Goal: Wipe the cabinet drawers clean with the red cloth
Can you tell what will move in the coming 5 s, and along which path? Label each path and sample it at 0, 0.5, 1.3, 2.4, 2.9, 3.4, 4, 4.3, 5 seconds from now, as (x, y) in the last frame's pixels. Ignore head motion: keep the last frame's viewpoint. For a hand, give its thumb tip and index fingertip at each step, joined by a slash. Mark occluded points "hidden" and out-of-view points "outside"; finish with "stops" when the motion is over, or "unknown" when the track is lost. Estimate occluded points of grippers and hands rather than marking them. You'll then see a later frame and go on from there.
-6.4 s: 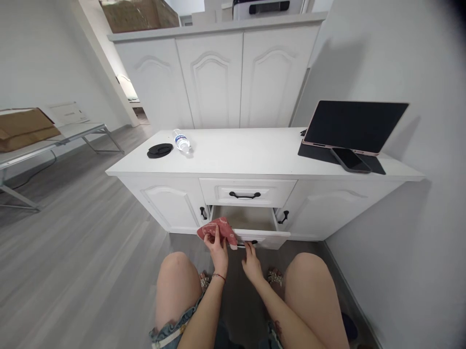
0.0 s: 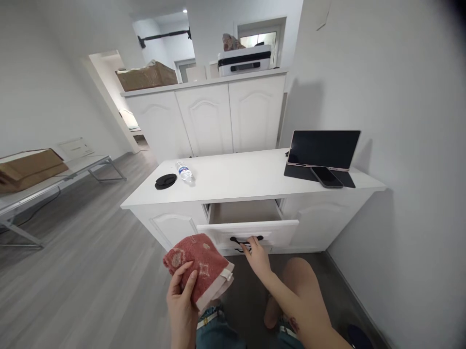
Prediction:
red patterned cloth: (199, 268) (186, 272) (199, 217) (234, 239) hidden hidden (244, 213) (259, 212) (268, 224)
white drawer with black handle: (247, 236) (251, 250) (252, 261) stops
left hand: (192, 270)/(188, 265) (177, 282)/(177, 264) (193, 214)/(199, 208) (241, 243)/(237, 245) unknown
right hand: (243, 243)/(245, 244) (245, 259)/(248, 261) (246, 273)/(250, 276) (247, 273)/(249, 275) stops

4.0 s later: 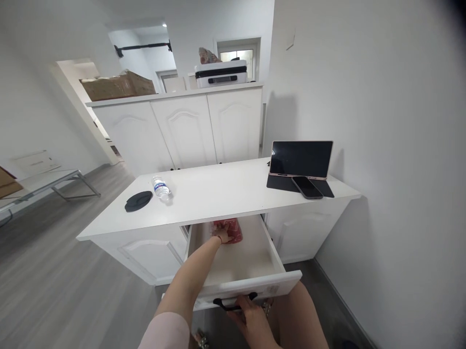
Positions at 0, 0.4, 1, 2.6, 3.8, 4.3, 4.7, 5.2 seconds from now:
red patterned cloth: (229, 231) (245, 228) (255, 241) (205, 273) (176, 270) (188, 269) (213, 265) (254, 263)
white drawer with black handle: (237, 293) (236, 292) (237, 293) (234, 306) (230, 281) (230, 281) stops
left hand: (235, 239)/(227, 223) (252, 237)/(246, 221) (259, 263)/(261, 244) (201, 274)/(204, 269) (189, 278)/(177, 263) (208, 280)/(198, 259) (232, 280)/(224, 255) (273, 282)/(269, 254)
right hand: (234, 311)/(233, 309) (234, 314)/(233, 310) (234, 312)/(234, 310) (232, 311)/(235, 310) (229, 285)/(231, 286) (229, 285)/(231, 287) (245, 292)/(238, 282) (278, 318)/(272, 311)

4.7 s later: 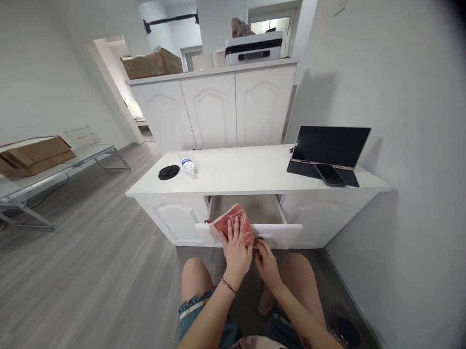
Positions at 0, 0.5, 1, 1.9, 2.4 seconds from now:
red patterned cloth: (232, 225) (267, 229) (281, 235) (223, 234) (205, 240)
left hand: (247, 239)/(242, 218) (283, 246)/(282, 223) (283, 252)/(296, 239) (218, 246)/(233, 235) (204, 253)/(215, 237)
right hand: (256, 251)/(251, 243) (282, 275)/(278, 270) (284, 280)/(279, 276) (268, 261)/(263, 257) (251, 244)/(246, 238)

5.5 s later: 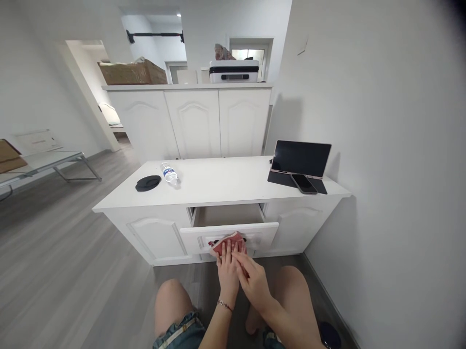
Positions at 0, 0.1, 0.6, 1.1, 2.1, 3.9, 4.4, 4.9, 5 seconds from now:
red patterned cloth: (229, 244) (224, 249) (203, 248) (199, 248) (206, 271) hidden (216, 282) (218, 285) (218, 285)
white drawer with black handle: hidden hidden hidden hidden (226, 234) (228, 239) (229, 246) (231, 256) (231, 259)
white drawer with black handle: (229, 236) (229, 236) (229, 236) (223, 232) (225, 215) (229, 216) stops
left hand: (236, 259)/(236, 245) (229, 260)/(229, 243) (205, 259)/(208, 242) (201, 261)/(200, 242) (205, 266)/(206, 264) unknown
right hand: (239, 264)/(230, 255) (245, 259)/(236, 250) (235, 251)/(230, 244) (231, 243)/(228, 244) (228, 220)/(227, 222) (232, 250)/(229, 242) (228, 251)/(230, 250) unknown

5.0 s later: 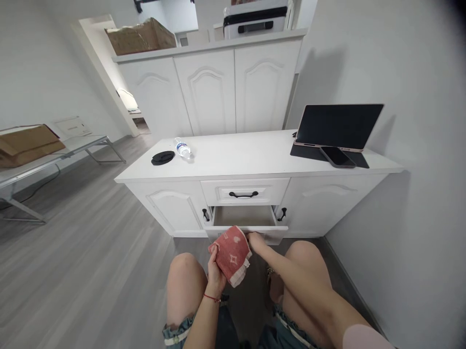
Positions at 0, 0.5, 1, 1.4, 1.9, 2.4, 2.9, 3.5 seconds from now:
red patterned cloth: (232, 255) (229, 250) (220, 243) (227, 228) (240, 232) (252, 235) (258, 229) (259, 217)
white drawer with black handle: (245, 234) (250, 245) (245, 255) (244, 257) (244, 257) (244, 258) (245, 260) (246, 262)
left hand: (219, 246)/(222, 243) (213, 246)/(217, 240) (205, 242)/(208, 231) (221, 220)/(225, 217) unknown
right hand: (246, 242)/(245, 244) (248, 252)/(246, 253) (249, 265)/(246, 264) (249, 266)/(246, 265) (250, 265)/(245, 264) (251, 266)/(247, 266) (249, 266)/(245, 266) (264, 245)/(262, 244)

